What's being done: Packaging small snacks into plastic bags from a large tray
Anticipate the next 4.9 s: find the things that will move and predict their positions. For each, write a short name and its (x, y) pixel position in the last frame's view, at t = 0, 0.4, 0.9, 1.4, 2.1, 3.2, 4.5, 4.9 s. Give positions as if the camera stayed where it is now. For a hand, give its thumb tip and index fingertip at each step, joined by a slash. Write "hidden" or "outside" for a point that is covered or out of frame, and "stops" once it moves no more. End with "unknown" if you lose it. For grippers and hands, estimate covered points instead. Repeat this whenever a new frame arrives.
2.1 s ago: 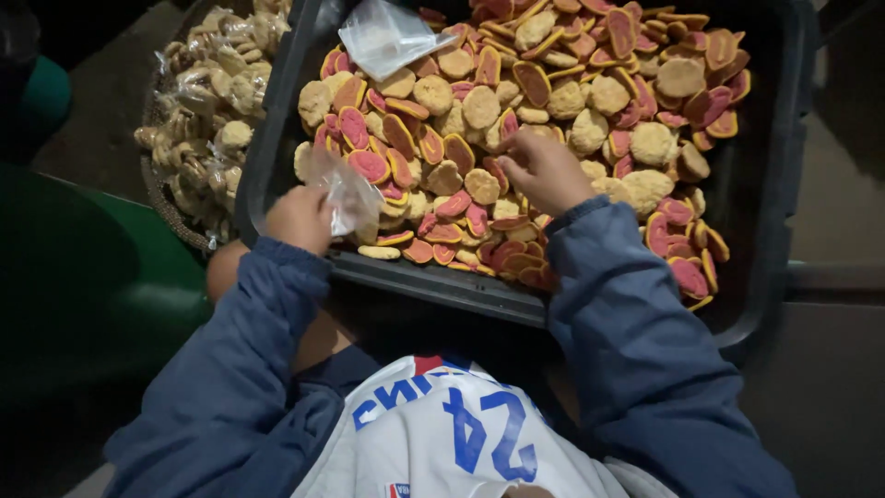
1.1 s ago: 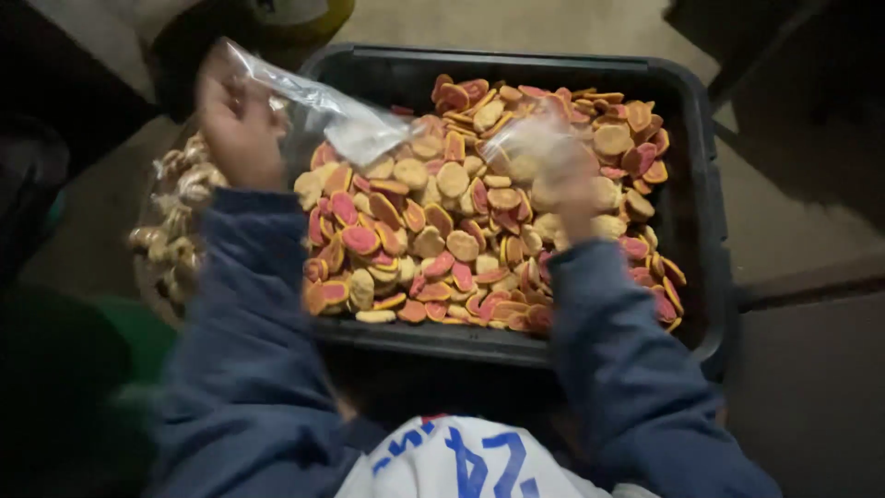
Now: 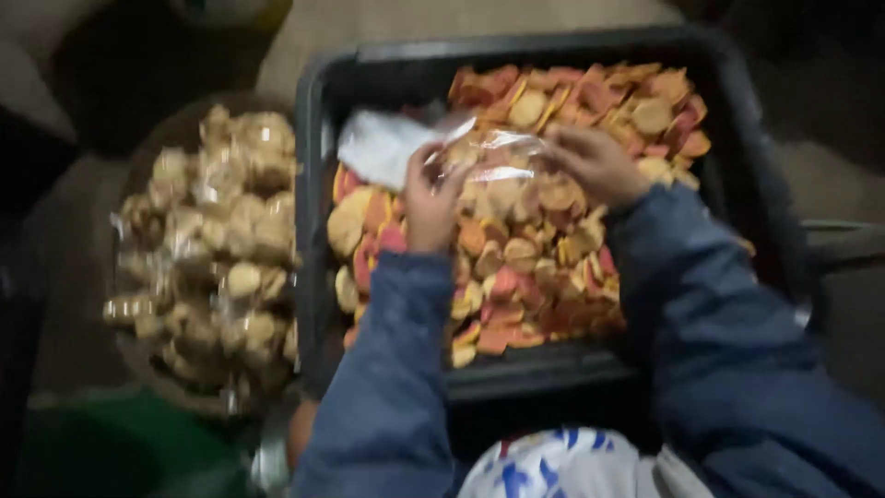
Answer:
clear plastic bag: (495, 155) (540, 188) (558, 187) (564, 185) (554, 214) (555, 217) (564, 232) (563, 222)
left hand: (463, 169)/(439, 144) (497, 182)/(497, 173) (510, 187)/(509, 180) (500, 188)/(497, 191) (534, 196)/(534, 198) (546, 204)/(541, 215) (529, 246)/(533, 241) (530, 240)/(532, 237)
right hand: (539, 159)/(533, 161) (588, 171)/(579, 171) (589, 166)/(587, 173) (622, 154)/(625, 147) (570, 190)/(564, 208) (559, 202)/(553, 204) (600, 189)/(582, 198) (596, 185)/(584, 193)

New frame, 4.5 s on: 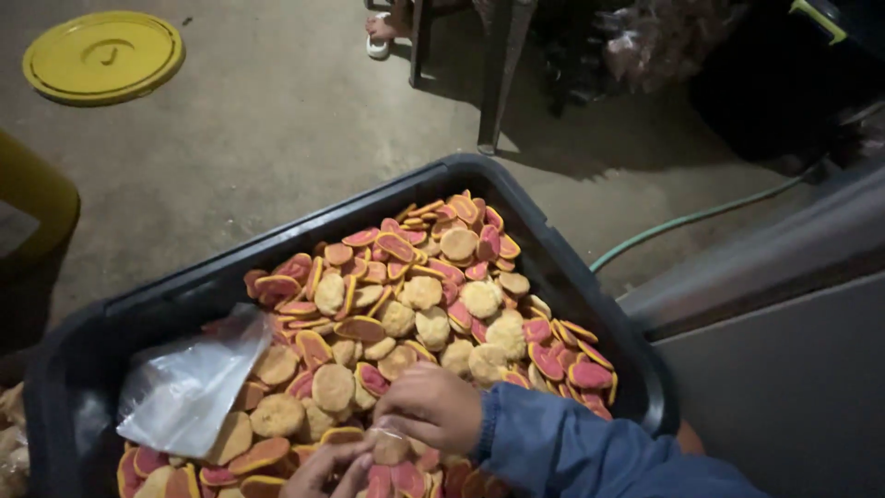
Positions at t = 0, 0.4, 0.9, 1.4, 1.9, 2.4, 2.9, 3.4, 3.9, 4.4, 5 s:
clear plastic bag: (387, 448) (384, 433) (363, 432) (366, 431) (432, 350) (420, 358) (379, 392) (353, 396) (377, 425) (363, 407) (363, 402)
left hand: (369, 459)/(374, 446) (366, 452)/(369, 444) (320, 436)/(330, 441) (333, 443)/(328, 416) (358, 434)/(367, 424) (329, 423)/(335, 412) (298, 441)/(307, 438) (377, 448)/(355, 467) (339, 452)/(347, 446) (380, 441)/(339, 412) (342, 435)/(324, 435)
right hand: (383, 424)/(377, 425) (385, 407)/(383, 408) (384, 376)/(388, 399) (381, 378)/(377, 373) (478, 267)/(454, 260) (494, 259)/(472, 251) (437, 313)/(445, 302) (367, 437)/(375, 435) (397, 391)/(398, 393) (393, 424)/(371, 422) (385, 409)/(396, 400)

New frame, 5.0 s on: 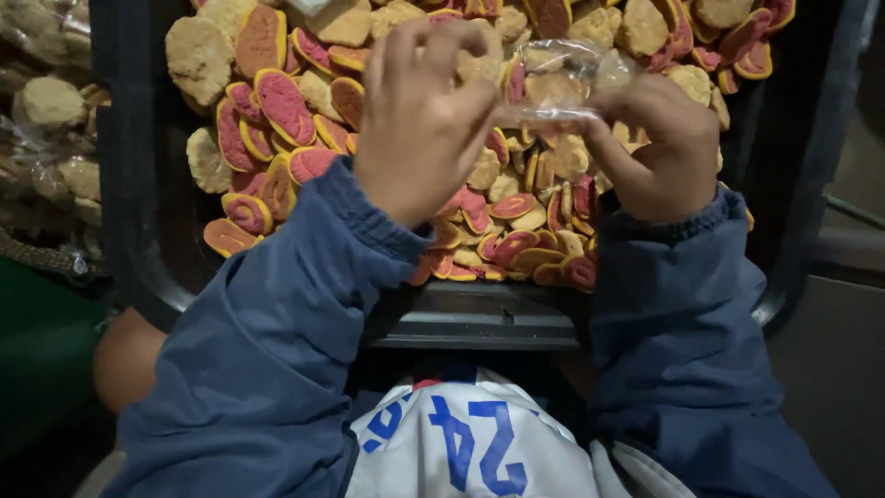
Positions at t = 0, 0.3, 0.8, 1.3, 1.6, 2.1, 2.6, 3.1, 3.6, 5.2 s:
clear plastic bag: (556, 90) (592, 173) (494, 211) (543, 251) (566, 245) (571, 205) (549, 214) (544, 176) (510, 196) (483, 124)
left hand: (500, 112)/(486, 95) (539, 159)/(493, 177) (490, 108)/(499, 155) (527, 138)/(538, 170) (540, 194)/(520, 215) (522, 183)/(521, 199) (508, 184)/(520, 193) (509, 137)/(483, 156) (510, 162)/(470, 166) (486, 94)/(478, 37)
right hand: (574, 119)/(589, 119) (664, 152)/(622, 179) (563, 222)/(549, 203) (574, 210)/(561, 204) (627, 163)/(580, 182) (657, 173)/(594, 175) (640, 185)/(571, 191) (611, 181)/(562, 183) (554, 255)/(544, 251) (508, 156)/(519, 159)

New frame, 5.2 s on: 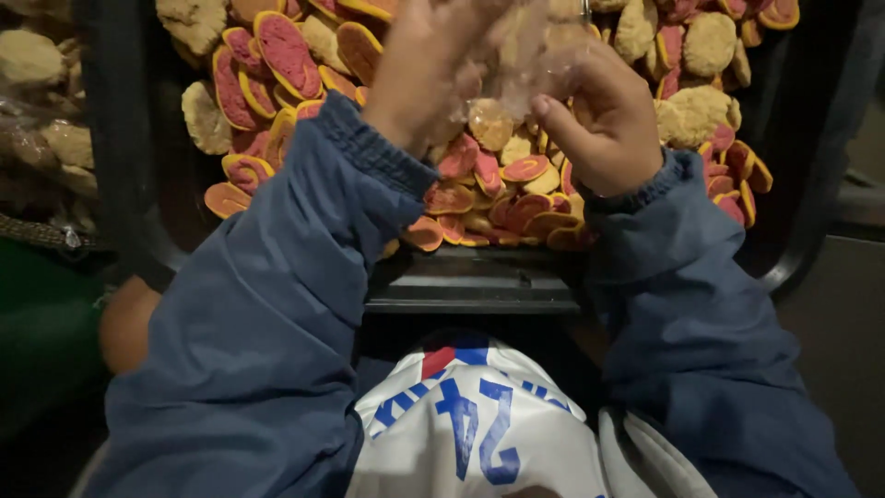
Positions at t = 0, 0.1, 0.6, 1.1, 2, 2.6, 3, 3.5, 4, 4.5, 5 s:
clear plastic bag: (509, 66) (523, 67) (515, 56) (507, 45) (566, 48) (554, 53) (562, 58) (606, 47) (606, 60) (606, 43) (537, 49)
pink oval cookie with yellow rim: hidden hidden hidden (586, 47) (540, 54) (510, 56) (506, 64) (530, 63) (530, 38) (512, 33) (452, 32)
left hand: (523, 22)/outside (539, 41)/outside unknown
right hand: (535, 103)/(545, 108) (535, 98)/(535, 107) (468, 185)/(454, 148) (606, 39)/outside (586, 66)/(586, 47) (548, 86)/(553, 78) (589, 97)/(579, 68) (663, 92)/outside (641, 138)/(708, 19) (723, 76)/outside (480, 194)/(484, 151)

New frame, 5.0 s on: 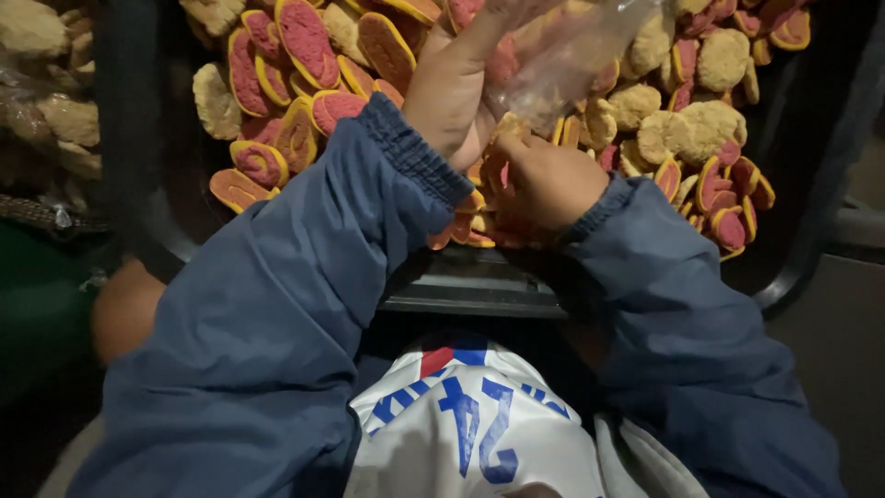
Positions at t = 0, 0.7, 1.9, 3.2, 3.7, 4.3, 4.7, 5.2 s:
clear plastic bag: (570, 58) (598, 15) (612, 23) (596, 31) (601, 32) (602, 39) (595, 41) (610, 42)
pink oval cookie with yellow rim: (484, 35) (514, 43) (532, 43) (521, 50) (541, 38) (537, 34) (532, 29) (543, 30)
pink oval cookie with yellow rim: hidden (677, 64) (515, 70) (511, 73) (532, 66) (528, 64) (525, 60) (535, 57)
pink oval cookie with yellow rim: hidden hidden hidden (602, 75) (528, 88) stops
pink oval cookie with yellow rim: hidden hidden hidden hidden hidden hidden (619, 52) (610, 68)
left hand: (513, 11)/outside outside outside outside outside/(556, 17) outside outside outside/(574, 1)
right hand: (490, 198)/(497, 155) (699, 94)/(728, 68) (565, 101)/(567, 51) (632, 104)/(656, 95) (742, 53)/(723, 42) (614, 73)/(631, 74) (640, 66)/(638, 60) (655, 90)/(663, 68)

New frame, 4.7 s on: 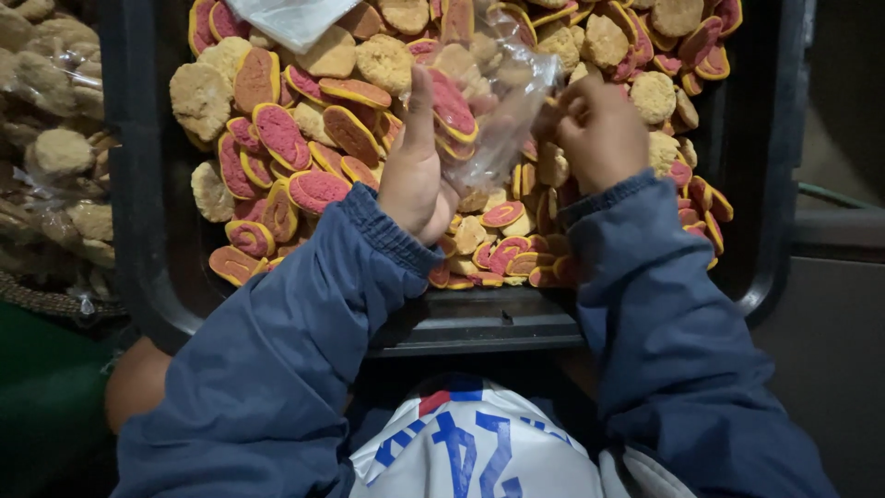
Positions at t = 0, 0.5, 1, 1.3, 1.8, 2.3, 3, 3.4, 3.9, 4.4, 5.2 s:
clear plastic bag: (505, 108) (516, 107) (538, 114) (579, 118) (583, 174) (557, 139) (537, 125) (574, 130) (553, 127) (601, 161) (568, 120)
pink oval cookie with yellow rim: (452, 105) (461, 105) (496, 99) (526, 126) (507, 182) (488, 153) (476, 130) (504, 128) (488, 131) (516, 153) (496, 121)
pink oval cookie with yellow rim: (451, 129) (458, 126) (486, 127) (513, 140) (522, 211) (493, 172) (486, 149) (503, 149) (501, 156) (499, 163) (492, 136)
pink oval cookie with yellow rim: (451, 147) (456, 146) (479, 143) (502, 151) (521, 223) (493, 187) (487, 165) (499, 165) hidden hidden (489, 151)
pink oval cookie with yellow rim: (550, 105) (512, 129) (475, 159) (492, 163) (518, 234) (487, 200) (490, 187) (492, 179) hidden hidden (486, 165)
left hand: (415, 78)/(465, 78) (429, 80)/(487, 78) (459, 91)/(527, 95) (480, 108)/(513, 106) (545, 188)/(544, 147) (511, 131)/(497, 141) (509, 118)/(495, 111) (505, 123)/(515, 111) (519, 134)/(513, 128) (540, 184)/(544, 160) (491, 108)/(483, 110)
right hand: (571, 114)/(568, 109) (554, 141)/(552, 125) (551, 137)/(542, 127) (566, 131)/(568, 69) (559, 169)/(544, 113) (523, 188)/(529, 120) (495, 183)/(510, 109) (508, 188)/(528, 115) (549, 148)/(535, 82) (562, 196)/(562, 96) (523, 129)/(528, 82)

